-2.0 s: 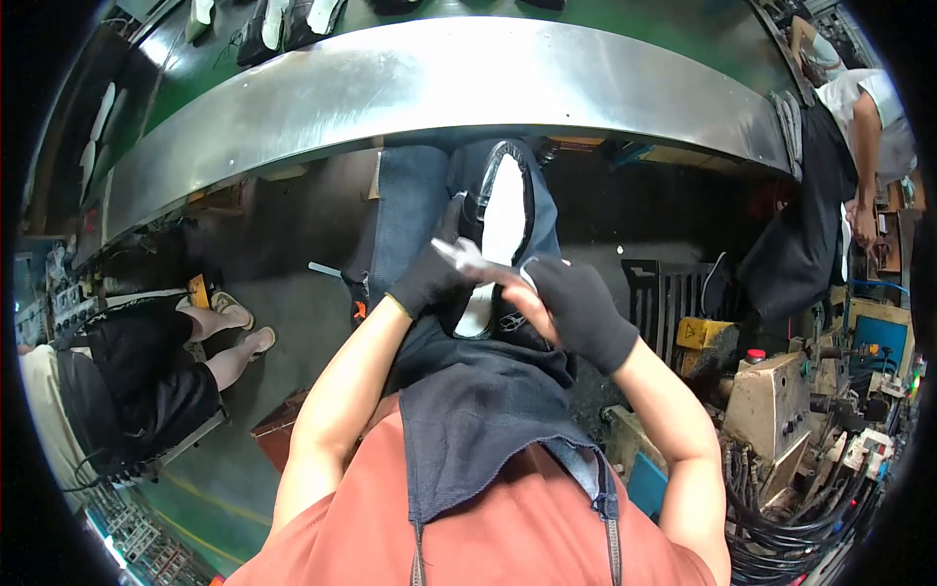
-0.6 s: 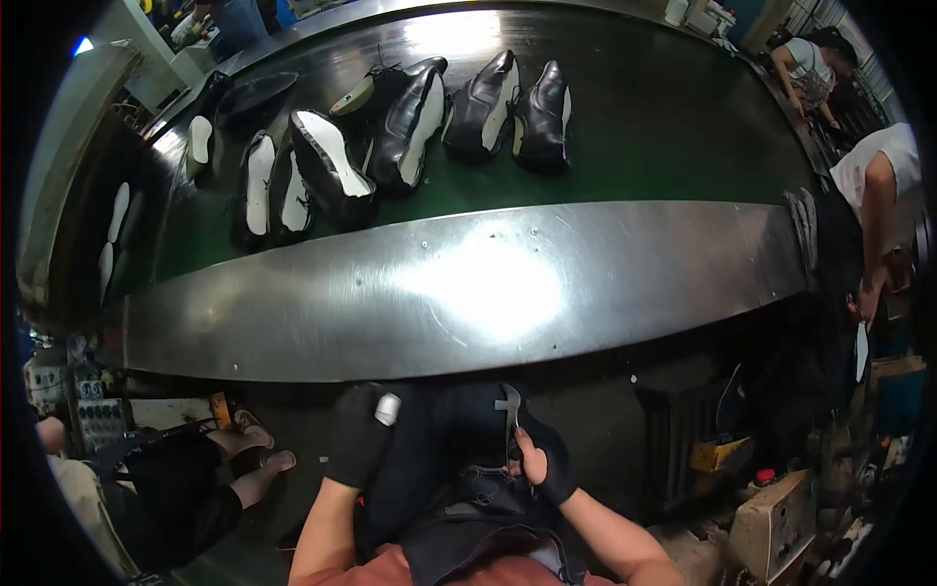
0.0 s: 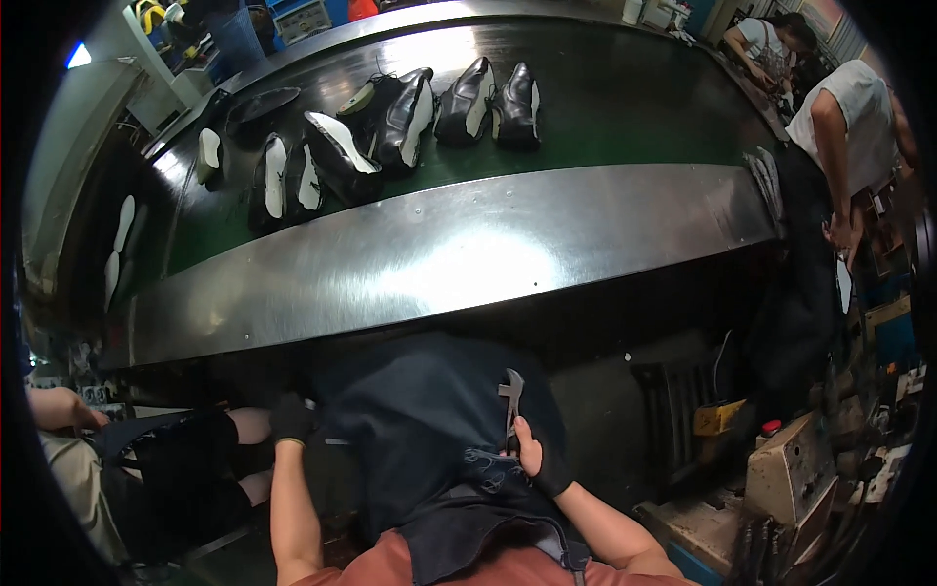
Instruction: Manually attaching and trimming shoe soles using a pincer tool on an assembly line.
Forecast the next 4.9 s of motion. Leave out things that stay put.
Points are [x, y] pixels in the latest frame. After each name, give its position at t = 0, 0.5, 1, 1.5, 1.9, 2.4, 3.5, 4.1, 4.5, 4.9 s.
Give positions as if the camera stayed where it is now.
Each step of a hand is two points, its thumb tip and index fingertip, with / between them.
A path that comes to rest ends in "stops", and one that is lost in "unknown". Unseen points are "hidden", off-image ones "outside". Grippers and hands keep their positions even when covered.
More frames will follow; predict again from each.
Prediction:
metal lasting pincers: [512, 406] [497, 379] [512, 370] [536, 411] [472, 423] [448, 419] [483, 382] [481, 413] [502, 387] [491, 430]
black shoe with white insole: [466, 104] [470, 98] [436, 148] [392, 456] [419, 420] [415, 428] [454, 424] [452, 417] [456, 414] [449, 427]
left hand: [311, 398]/[297, 397] [480, 137]/[435, 112] [402, 196]/[402, 175] [399, 448]/[389, 397] [394, 320]/[439, 340] [386, 360]/[439, 368] [438, 407]/[428, 382] [462, 429]/[431, 397] [451, 381]/[424, 362] [466, 465]/[437, 426]
right hand: [520, 417]/[501, 440] [504, 392]/[502, 374] [517, 381]/[507, 397] [543, 435]/[511, 454] [483, 449]/[471, 456] [439, 440]/[440, 443] [492, 386]/[491, 411] [489, 425]/[514, 422] [517, 406]/[548, 400] [501, 452]/[518, 463]

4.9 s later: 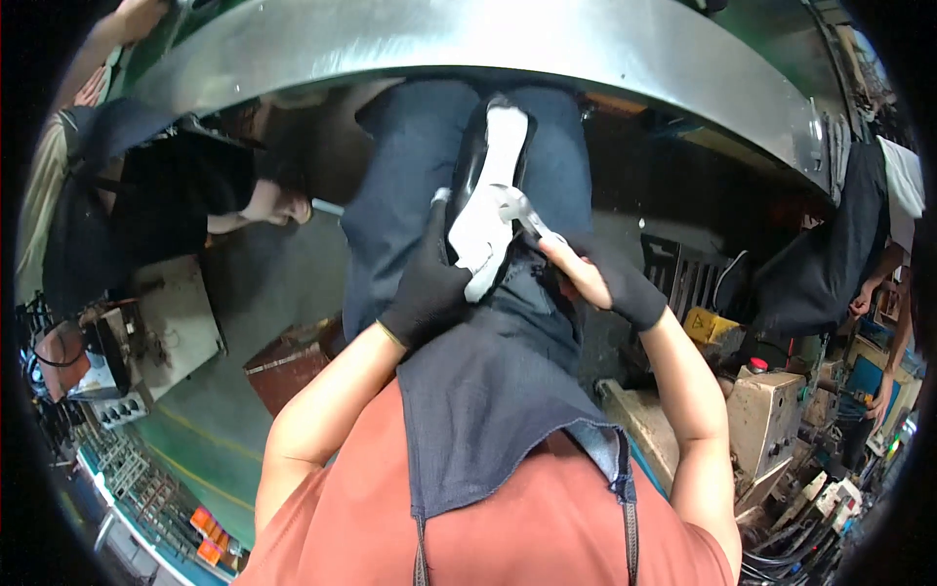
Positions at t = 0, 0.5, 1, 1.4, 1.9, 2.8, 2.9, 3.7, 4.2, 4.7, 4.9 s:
metal lasting pincers: [530, 223] [519, 247] [523, 209] [532, 253] [488, 233] [479, 275] [501, 232] [597, 244] [538, 208] [518, 230] [509, 232]
black shoe with white insole: [490, 198] [498, 189] [488, 187] [489, 193] [498, 188] [495, 183] [499, 185] [513, 178] [521, 161] [498, 151] [503, 166]
left hand: [495, 257]/[462, 206] [495, 257]/[477, 213] [475, 211]/[485, 213] [443, 228]/[476, 227] [482, 284]/[481, 242] [488, 315]/[488, 251] [499, 276]/[468, 215] [510, 209]/[470, 144] [508, 224]/[468, 165] [502, 194]/[444, 142] [473, 161]/[486, 150]
right hand: [539, 251]/[548, 275] [529, 263]/[540, 268] [546, 245]/[561, 244] [543, 271]/[551, 302] [506, 253]/[515, 259] [510, 295]/[527, 284] [516, 248]/[529, 252] [604, 269]/[583, 292] [553, 226]/[576, 215] [548, 260]/[586, 252] [533, 270]/[547, 260]

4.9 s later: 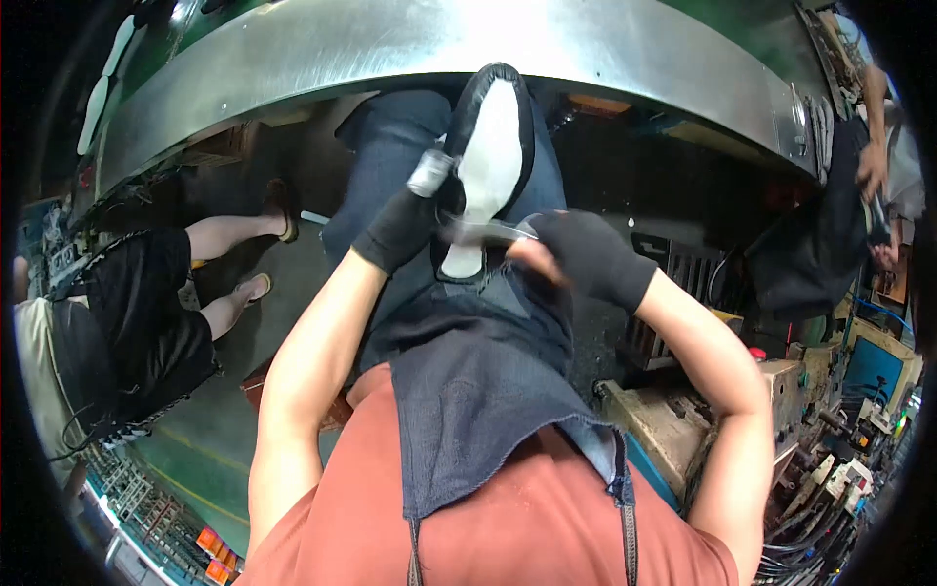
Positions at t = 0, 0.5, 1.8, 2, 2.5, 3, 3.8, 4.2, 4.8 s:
metal lasting pincers: [493, 233] [522, 198] [497, 224] [465, 280] [601, 227] [579, 219] [569, 256] [554, 286] [522, 204]
black shoe with white insole: [486, 168] [501, 172] [506, 174] [504, 170] [524, 174] [503, 180] [499, 189] [435, 111] outside
left hand: [456, 164]/[469, 153] [458, 151]/[491, 159] [471, 156]/[491, 140] [458, 150]/[475, 141] [523, 156]/[489, 129] [486, 130]/[498, 142] [504, 241]/[463, 148] [404, 112]/[465, 100] outside
right hand: [519, 270]/[533, 260] [542, 212]/[526, 246] [517, 278]/[543, 264] [496, 301]/[528, 281] [614, 253]/[622, 271] [581, 250]/[590, 269] [579, 268]/[543, 305] [562, 294]/[525, 321] [532, 211]/[506, 244]

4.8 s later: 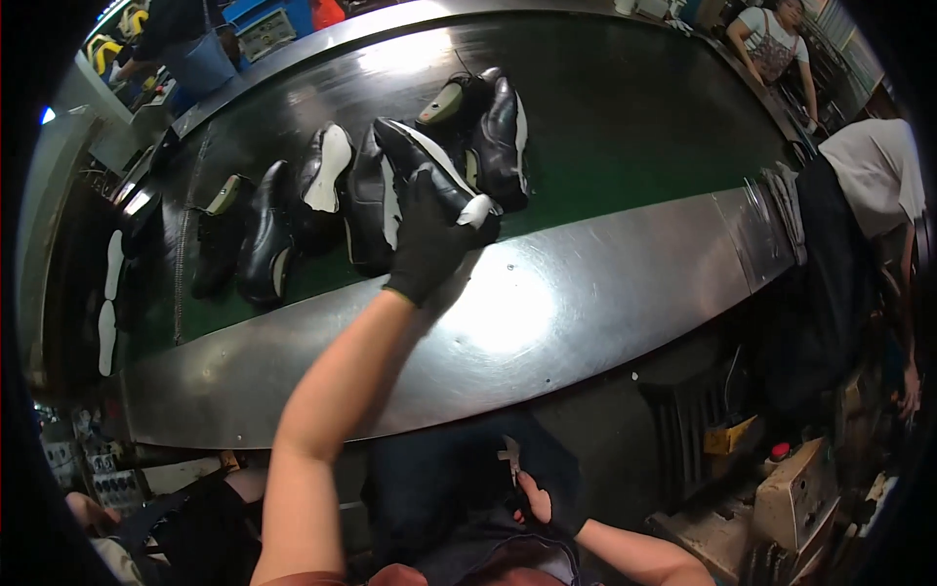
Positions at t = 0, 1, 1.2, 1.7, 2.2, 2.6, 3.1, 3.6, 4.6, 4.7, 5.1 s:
metal lasting pincers: [514, 463] [519, 470] [521, 467] [514, 468] [518, 460] [548, 494] [485, 533] [480, 529] [492, 576] [496, 582] outside
black shoe with white insole: [432, 173] [333, 171] [333, 171] [333, 171] [333, 171] [333, 171] hidden hidden hidden hidden hidden
black shoe with white insole: [457, 103] [450, 103] [475, 107] [463, 120] [448, 171] [387, 543] [451, 537] [449, 540] [456, 580] outside [474, 573]
left hand: [480, 202]/[427, 161] [442, 126]/[411, 105] [482, 135]/[448, 132] [464, 137]/[442, 121] [443, 198]/[441, 194] [355, 528]/[323, 486] [432, 485]/[464, 487] [412, 505]/[462, 486] [390, 564]/[454, 535] [406, 568]/[464, 530] [427, 545]/[465, 512]
right hand: [522, 472]/[510, 496] [532, 473]/[518, 506] [530, 475]/[515, 507] [522, 476]/[506, 500] [527, 468]/[507, 494] [556, 503]/[529, 521] [502, 556]/[494, 559] [497, 539]/[481, 551] [493, 585]/[495, 573] outside/[512, 581] outside/[523, 580]

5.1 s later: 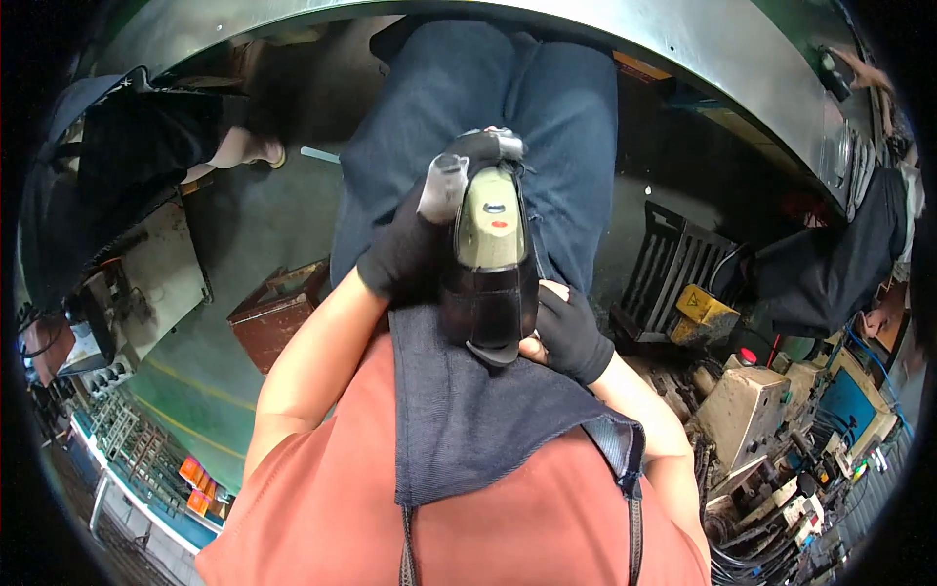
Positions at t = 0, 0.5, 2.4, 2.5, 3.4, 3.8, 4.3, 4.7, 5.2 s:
metal lasting pincers: [498, 353] [568, 98] [527, 224] [519, 226] [560, 221] [533, 218] [515, 247] [631, 212] [556, 213]
black shoe with white insole: [490, 256] [509, 155] [525, 147] [518, 142] [527, 140] [521, 142] [534, 146] [496, 151] [566, 157]
left hand: [457, 162]/[518, 150] [501, 116]/[497, 81] [506, 231]/[490, 183] [481, 190]/[509, 187] [505, 202]/[500, 179] [506, 214]/[498, 195] [504, 246]/[477, 174] [517, 127]/[486, 47] [525, 222]/[503, 162]
right hand: [505, 344]/[524, 313] [588, 102]/[549, 145] [542, 249]/[567, 251] [537, 246]/[561, 245] [575, 251]/[576, 265] [538, 240]/[561, 240] [531, 276]/[549, 261] [621, 252]/[607, 269] [576, 242]/[595, 247]

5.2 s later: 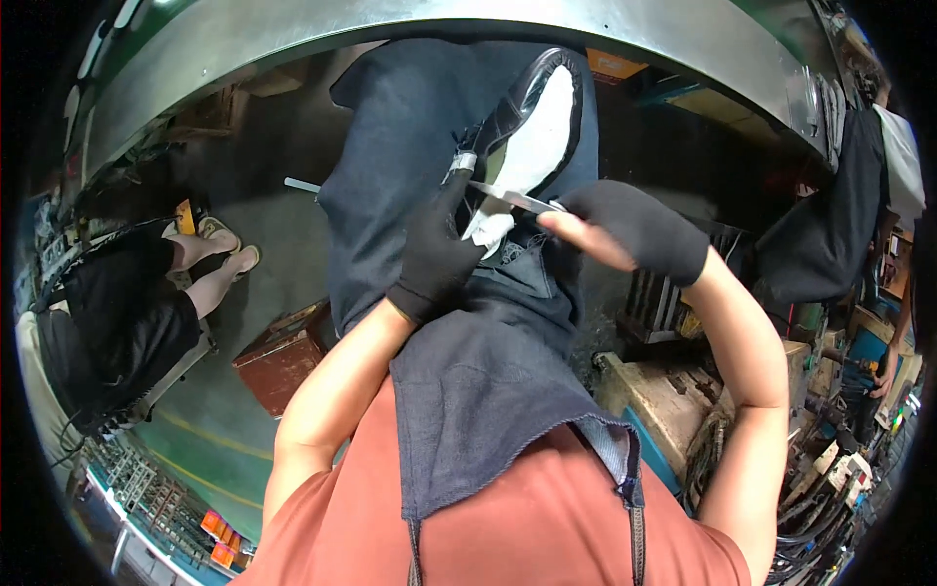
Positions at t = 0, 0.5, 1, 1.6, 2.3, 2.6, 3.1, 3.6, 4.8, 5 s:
metal lasting pincers: [523, 202] [536, 216] [517, 219] [506, 257] [508, 175] [533, 174] [402, 313] [517, 195] [486, 187] [396, 323]
black shoe with white insole: [524, 146] [510, 140] [475, 122] [487, 140] [485, 121] [475, 123] [476, 138] [480, 133] [482, 134] [493, 142]
left hand: [495, 218]/[465, 163] [481, 165]/[447, 134] [472, 149]/[419, 111] [466, 205]/[426, 158] [458, 154]/[430, 119] [457, 149]/[412, 113] [467, 158]/[431, 130] [473, 161]/[433, 140] [489, 168]/[439, 106] [495, 169]/[443, 102]
right hand: [546, 225]/[571, 230] [560, 223]/[571, 249] [547, 243]/[579, 230] [540, 283]/[560, 272] [534, 187]/[557, 200] [553, 195]/[598, 203] [455, 309]/[473, 285] [543, 216]/[558, 228] [531, 223]/[575, 201] [469, 315]/[508, 269]

